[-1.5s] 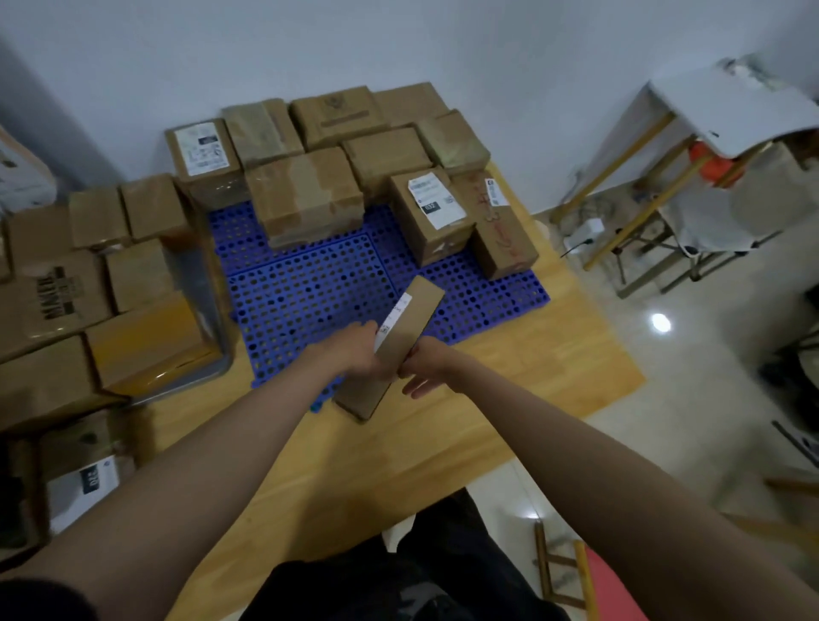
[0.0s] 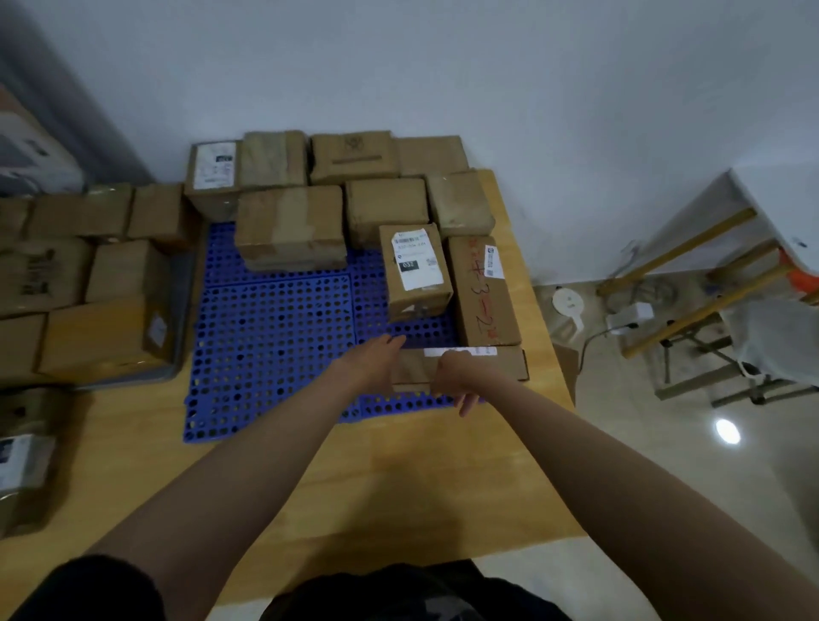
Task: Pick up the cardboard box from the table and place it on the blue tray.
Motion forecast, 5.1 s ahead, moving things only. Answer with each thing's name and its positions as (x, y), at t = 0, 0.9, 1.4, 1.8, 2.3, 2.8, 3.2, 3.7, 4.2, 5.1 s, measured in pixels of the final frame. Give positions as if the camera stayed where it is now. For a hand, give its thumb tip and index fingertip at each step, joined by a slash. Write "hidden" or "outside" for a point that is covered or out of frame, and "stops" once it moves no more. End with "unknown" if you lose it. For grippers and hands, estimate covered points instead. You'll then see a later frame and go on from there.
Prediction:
cardboard box with pink and white label: hidden hidden outside outside outside outside outside outside outside (121, 421)
left hand: (391, 393)/(402, 330) (338, 405)/(355, 349) (73, 489)/(84, 433) outside outside outside outside outside outside (48, 544)/(46, 452)
right hand: (431, 391)/(443, 382) (398, 387)/(396, 365) (218, 407)/(200, 391) (77, 460)/(75, 429) outside outside outside outside outside (136, 504)/(160, 410)

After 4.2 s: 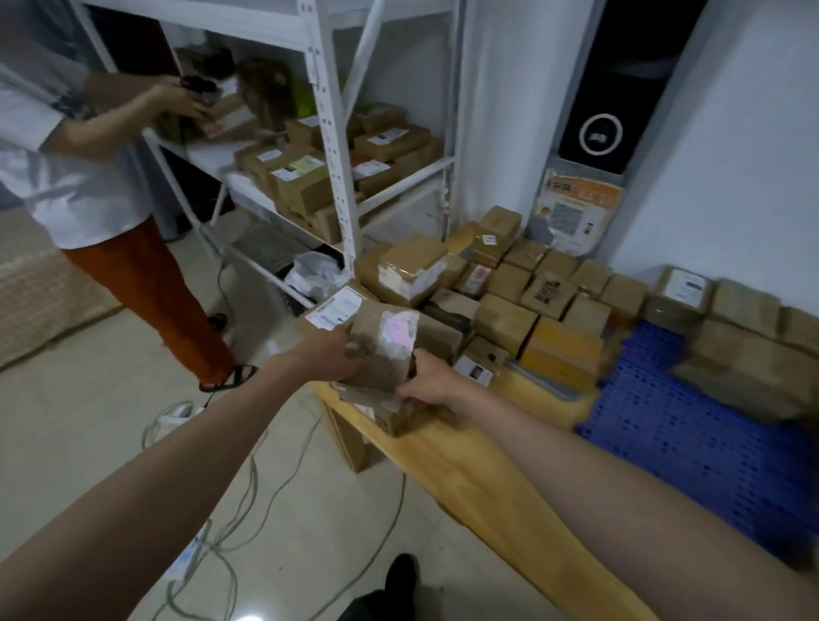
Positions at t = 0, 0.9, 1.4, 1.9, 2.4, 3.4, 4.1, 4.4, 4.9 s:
cardboard box with pink and white label: (381, 346) (640, 421) (669, 346) (672, 327) (664, 335) stops
cardboard box with orange tape: (563, 353) (563, 353) (563, 353) (563, 353) (563, 353) (563, 353) (566, 349) (566, 350) (585, 356)
left hand: (362, 361)/(342, 339) (610, 463)/(621, 408) (643, 365)/(652, 333) (651, 336)/(650, 310) (645, 345)/(644, 320) (570, 343)/(568, 321) (546, 352)/(538, 323) (548, 360)/(538, 327) (566, 367)/(553, 332)
right hand: (392, 393)/(400, 356) (663, 486)/(687, 437) (678, 381)/(696, 361) (683, 353)/(696, 337) (693, 351)/(696, 339) (645, 371)/(652, 367) (588, 367)/(598, 365) (588, 365)/(598, 356) (614, 372)/(629, 359)

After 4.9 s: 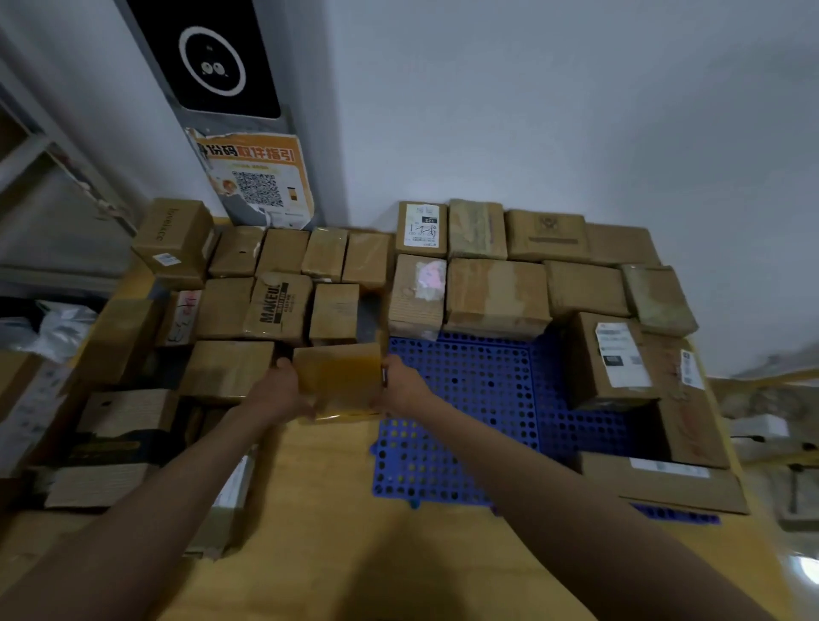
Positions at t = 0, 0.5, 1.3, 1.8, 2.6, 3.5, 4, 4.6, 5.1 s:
cardboard box with orange tape: (339, 380) (429, 385) (492, 358) (488, 352) stops
small worn cardboard box with 220 label: (230, 493) (230, 493) (230, 493) (230, 493) (230, 493) (230, 493) (230, 493) (217, 482) (264, 508)
left hand: (317, 418)/(291, 370) (411, 419)/(385, 358) (477, 374)/(450, 340) (462, 369)/(445, 338) (456, 380)/(439, 338) (330, 516)/(305, 473) (222, 546)/(206, 522) (214, 560)/(197, 508) (259, 566)/(239, 519)
right hand: (366, 402)/(382, 366) (460, 414)/(470, 370) (518, 387)/(530, 352) (518, 370)/(526, 346) (534, 387)/(543, 361) (449, 463)/(430, 436) (317, 530)/(315, 496) (231, 566)/(249, 519) (262, 579)/(278, 536)

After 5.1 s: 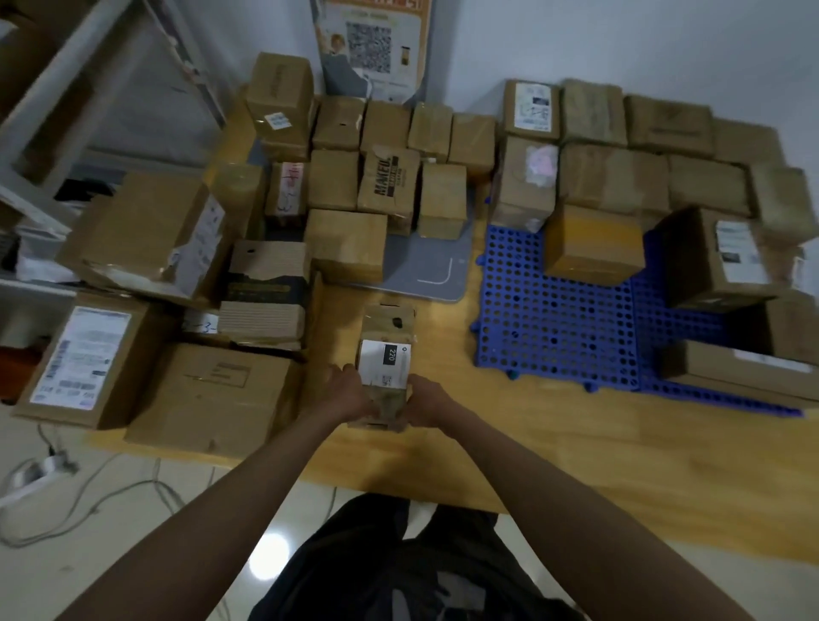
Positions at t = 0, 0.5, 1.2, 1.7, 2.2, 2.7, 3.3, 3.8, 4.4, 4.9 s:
small worn cardboard box with 220 label: (385, 364) (448, 356) (656, 332) (698, 296) (683, 277) (660, 283) stops
left hand: (387, 407)/(360, 372) (437, 420)/(417, 365) (632, 400)/(624, 341) (708, 355)/(698, 317) (698, 320)/(682, 295) (677, 328)/(656, 294) (614, 342)/(611, 312) (489, 355)/(471, 319) (303, 367)/(290, 358) (238, 367)/(224, 337)
right hand: (394, 416)/(399, 387) (458, 416)/(465, 374) (666, 387)/(677, 358) (723, 345)/(712, 315) (720, 332)/(703, 309) (679, 316)/(671, 307) (677, 340)/(670, 332) (571, 337)/(562, 318) (368, 347)/(374, 328) (278, 346)/(295, 327)

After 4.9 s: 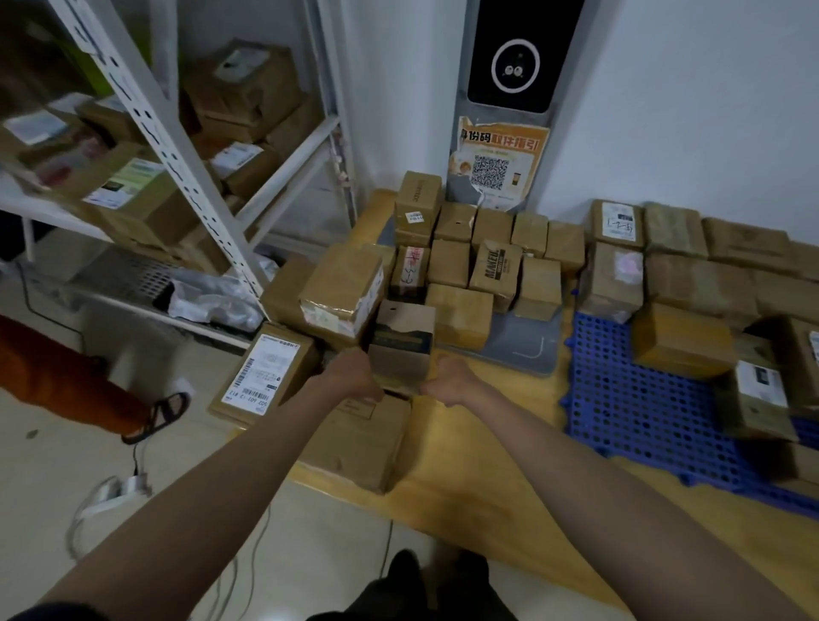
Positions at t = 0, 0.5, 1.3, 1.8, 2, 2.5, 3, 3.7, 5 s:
cardboard box with black stripe: (402, 344) (423, 347) (578, 375) (613, 344) (612, 337) stops
left hand: (380, 398)/(367, 372) (410, 396)/(390, 347) (571, 413)/(568, 381) (615, 370)/(615, 356) (612, 360)/(612, 339) (601, 362)/(589, 328) (560, 334)/(549, 310) (435, 396)/(425, 368) (318, 494)/(286, 444)
right hand: (414, 384)/(424, 373) (431, 391)/(435, 369) (596, 419)/(616, 404) (635, 376)/(651, 361) (637, 363)/(648, 351) (643, 358)/(652, 346) (627, 339)/(630, 330) (500, 407)/(496, 374) (358, 478)/(386, 449)

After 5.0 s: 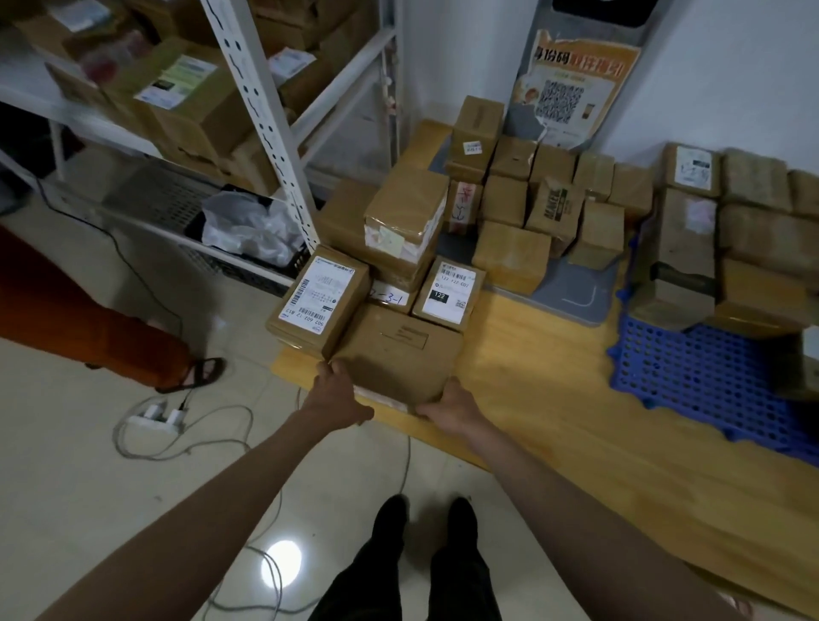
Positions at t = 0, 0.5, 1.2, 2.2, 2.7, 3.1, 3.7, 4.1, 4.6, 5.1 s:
wide flat cardboard box with printed stamp: (398, 359) (442, 388) (575, 431) (708, 375) (697, 361) (692, 359) (706, 360) stops
left hand: (372, 414)/(340, 366) (400, 426)/(379, 380) (528, 452)/(512, 393) (690, 416)/(656, 350) (673, 384)/(653, 331) (670, 381)/(652, 333) (675, 393)/(653, 342) (631, 429)/(612, 380) (463, 408)/(441, 368) (317, 330)/(287, 294)
right hand: (412, 403)/(437, 380) (462, 447)/(493, 414) (597, 506)/(635, 486) (781, 447)/(802, 405) (769, 415)/(778, 379) (762, 406)/(774, 382) (792, 432)/(809, 411) (749, 445)/(751, 419) (570, 410)/(564, 381) (375, 370)/(385, 353)

